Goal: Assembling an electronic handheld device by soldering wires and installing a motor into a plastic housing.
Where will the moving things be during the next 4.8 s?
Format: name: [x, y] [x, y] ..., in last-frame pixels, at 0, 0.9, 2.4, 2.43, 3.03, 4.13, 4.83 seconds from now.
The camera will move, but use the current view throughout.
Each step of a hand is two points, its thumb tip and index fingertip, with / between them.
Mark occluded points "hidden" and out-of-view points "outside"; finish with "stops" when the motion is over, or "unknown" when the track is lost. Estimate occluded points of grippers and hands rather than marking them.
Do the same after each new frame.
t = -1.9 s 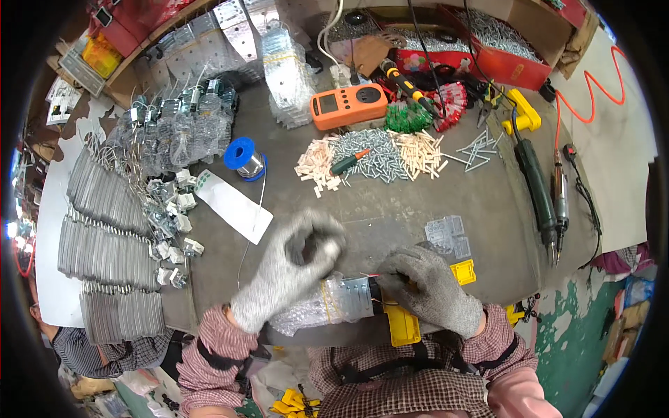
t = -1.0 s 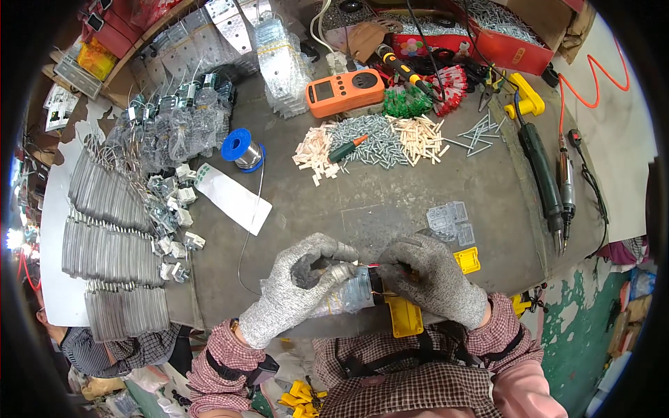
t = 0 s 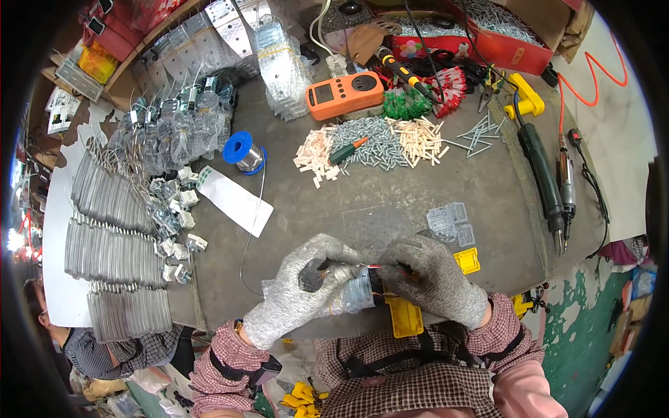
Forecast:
coiled black power cord: hidden hidden [524, 203] [522, 183] [519, 179] stops
cream insulating sleeve: [362, 265] [371, 258] [371, 254] [367, 258] hidden [370, 262] [370, 262]
left hand: [352, 275]/[356, 262] [367, 248]/[357, 258] [342, 265]/[345, 256] [338, 280]/[342, 271] [419, 224]/[423, 211] [384, 203]/[385, 196] [385, 206]/[385, 196]
right hand: [388, 281]/[383, 263] [397, 287]/[391, 254] [533, 210]/[525, 187] [529, 236]/[515, 213] [466, 226]/[445, 190] [415, 210]/[410, 202] [415, 219]/[413, 199]

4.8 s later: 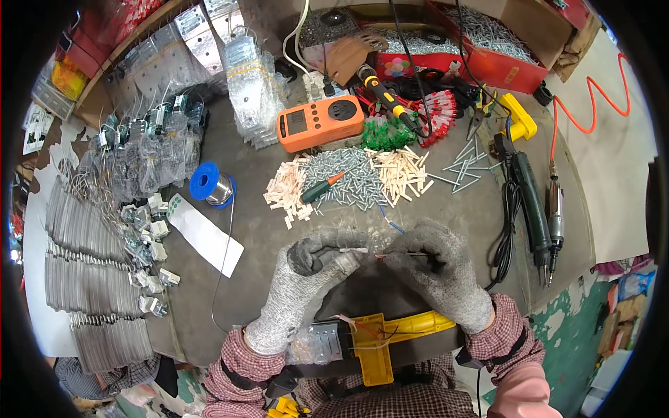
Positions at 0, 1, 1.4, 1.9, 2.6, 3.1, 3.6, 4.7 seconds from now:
coiled black power cord: [508, 225] [506, 223] [504, 221] [512, 227] [511, 243] [507, 252] [501, 263] [495, 266]
cream insulating sleeve: [355, 250] [373, 254] [381, 251] [392, 246] hidden hidden hidden hidden
left hand: [360, 257]/[361, 243] [368, 272]/[370, 254] [381, 275]/[381, 262] [308, 226]/[309, 212] [373, 368]/[374, 347] [355, 339]/[356, 326] [347, 327]/[345, 312] [361, 329]/[354, 312]
right hand: [393, 268]/[391, 247] [397, 264]/[386, 233] [398, 269]/[393, 195] [390, 259]/[396, 255] [409, 309]/[398, 294] [416, 330]/[404, 319] [365, 327]/[367, 322] [373, 319]/[369, 311]

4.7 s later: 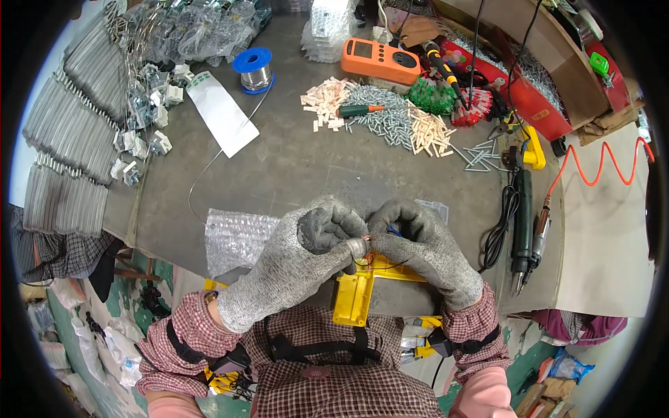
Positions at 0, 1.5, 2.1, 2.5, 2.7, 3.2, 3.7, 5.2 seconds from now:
coiled black power cord: [504, 219] [498, 213] [499, 211] [501, 215] [500, 213] [511, 213] [525, 220] [534, 232]
left hand: [361, 245]/[356, 228] [364, 248]/[381, 215] [356, 245]/[379, 224] [361, 247]/[377, 211] [360, 238]/[371, 194] [365, 240]/[376, 217] [374, 242]/[373, 216] [372, 260]/[354, 256]
right hand: [375, 240]/[369, 235] [385, 259]/[382, 234] [373, 249]/[376, 238] [380, 244]/[381, 229] [376, 246]/[377, 219] [394, 236]/[393, 221] [416, 250]/[402, 214] [375, 256]/[370, 235]

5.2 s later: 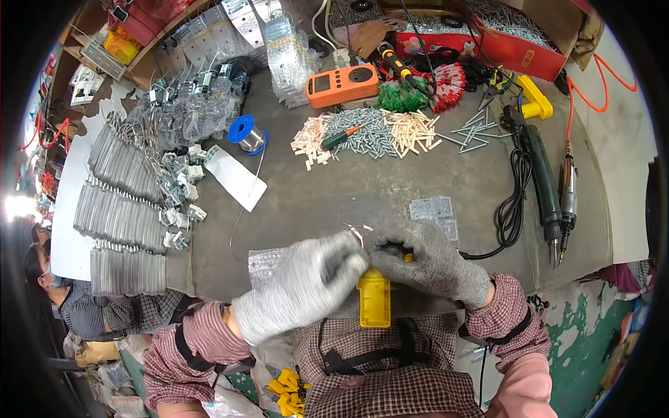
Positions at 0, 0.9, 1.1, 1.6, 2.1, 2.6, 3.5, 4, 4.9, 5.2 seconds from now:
cream insulating sleeve: hidden hidden hidden [303, 156] [343, 240] [371, 227] hidden hidden [377, 226] [377, 226]
white thermostat with metal probe: hidden hidden hidden hidden hidden hidden hidden [175, 218] [305, 352] [371, 354]
left hand: [366, 267]/[353, 267] [357, 255]/[347, 241] [351, 233]/[344, 246] [297, 168]/[299, 159] [343, 252]/[342, 235] [362, 255]/[367, 241] [335, 211]/[331, 210] [203, 224]/[185, 209] [256, 351]/[280, 340] [326, 369]/[340, 339]
right hand: [373, 263]/[367, 245] [375, 261]/[374, 246] [377, 260]/[376, 245] [379, 244]/[376, 234] [374, 250]/[371, 237] [384, 254]/[375, 234] [379, 246]/[379, 235] [397, 240]/[393, 212] [298, 372]/[287, 345] [382, 375]/[374, 361]

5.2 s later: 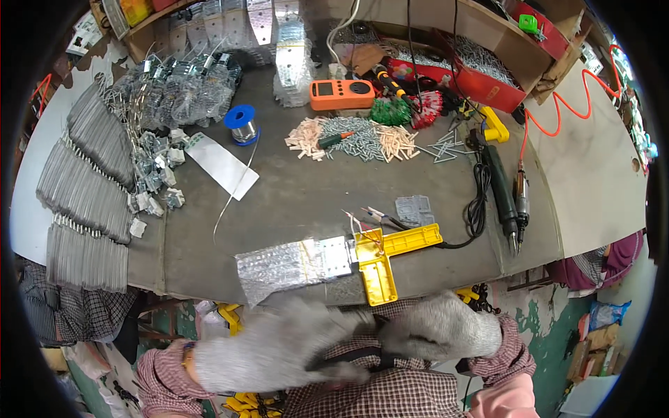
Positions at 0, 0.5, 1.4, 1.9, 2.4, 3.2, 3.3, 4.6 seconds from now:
white thermostat with metal probe: [385, 329] [437, 292] [437, 244] [425, 236] [399, 252] [399, 290] [401, 287] [382, 286]
left hand: [346, 350]/[352, 320] [343, 298]/[349, 282] [348, 264]/[338, 219] [353, 303]/[353, 261] [335, 306]/[337, 267] [348, 297]/[375, 282] [348, 298]/[373, 281] [352, 306]/[360, 262]
right hand: [396, 350]/[386, 338] [443, 309]/[430, 299] [454, 260]/[436, 240] [439, 256]/[426, 238] [396, 265]/[391, 253] [395, 305]/[397, 279] [396, 299]/[405, 268] [407, 302]/[394, 280]

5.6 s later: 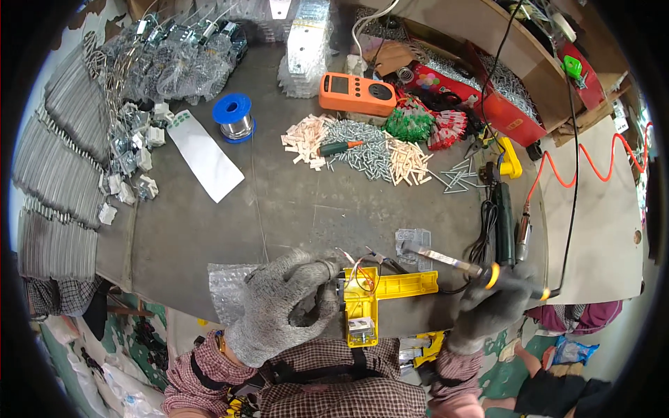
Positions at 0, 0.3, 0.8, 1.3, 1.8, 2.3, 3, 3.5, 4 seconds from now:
black and yellow soldering iron: [486, 274] [447, 286] [442, 285] [440, 286] [439, 286] [429, 283] [431, 284] [444, 297] [429, 257]
solder wire on blue spool: [261, 209] [262, 209] [262, 209] [261, 210] [260, 212] [261, 207] [261, 210] [267, 238] [273, 229]
left hand: [325, 288]/[333, 269] [330, 284]/[341, 262] [333, 278]/[346, 248] [335, 273]/[349, 245] [336, 274]/[347, 246] [327, 277]/[335, 237] [313, 278]/[327, 247] [318, 337]/[339, 310] [327, 327]/[343, 302]
right hand: [526, 280]/[503, 267] [484, 295]/[470, 283] [478, 298]/[468, 284] [470, 298]/[472, 284] [474, 299]/[475, 285] [470, 299]/[471, 279] [474, 296]/[474, 275] [495, 270]/[474, 265] [465, 215]/[450, 216]

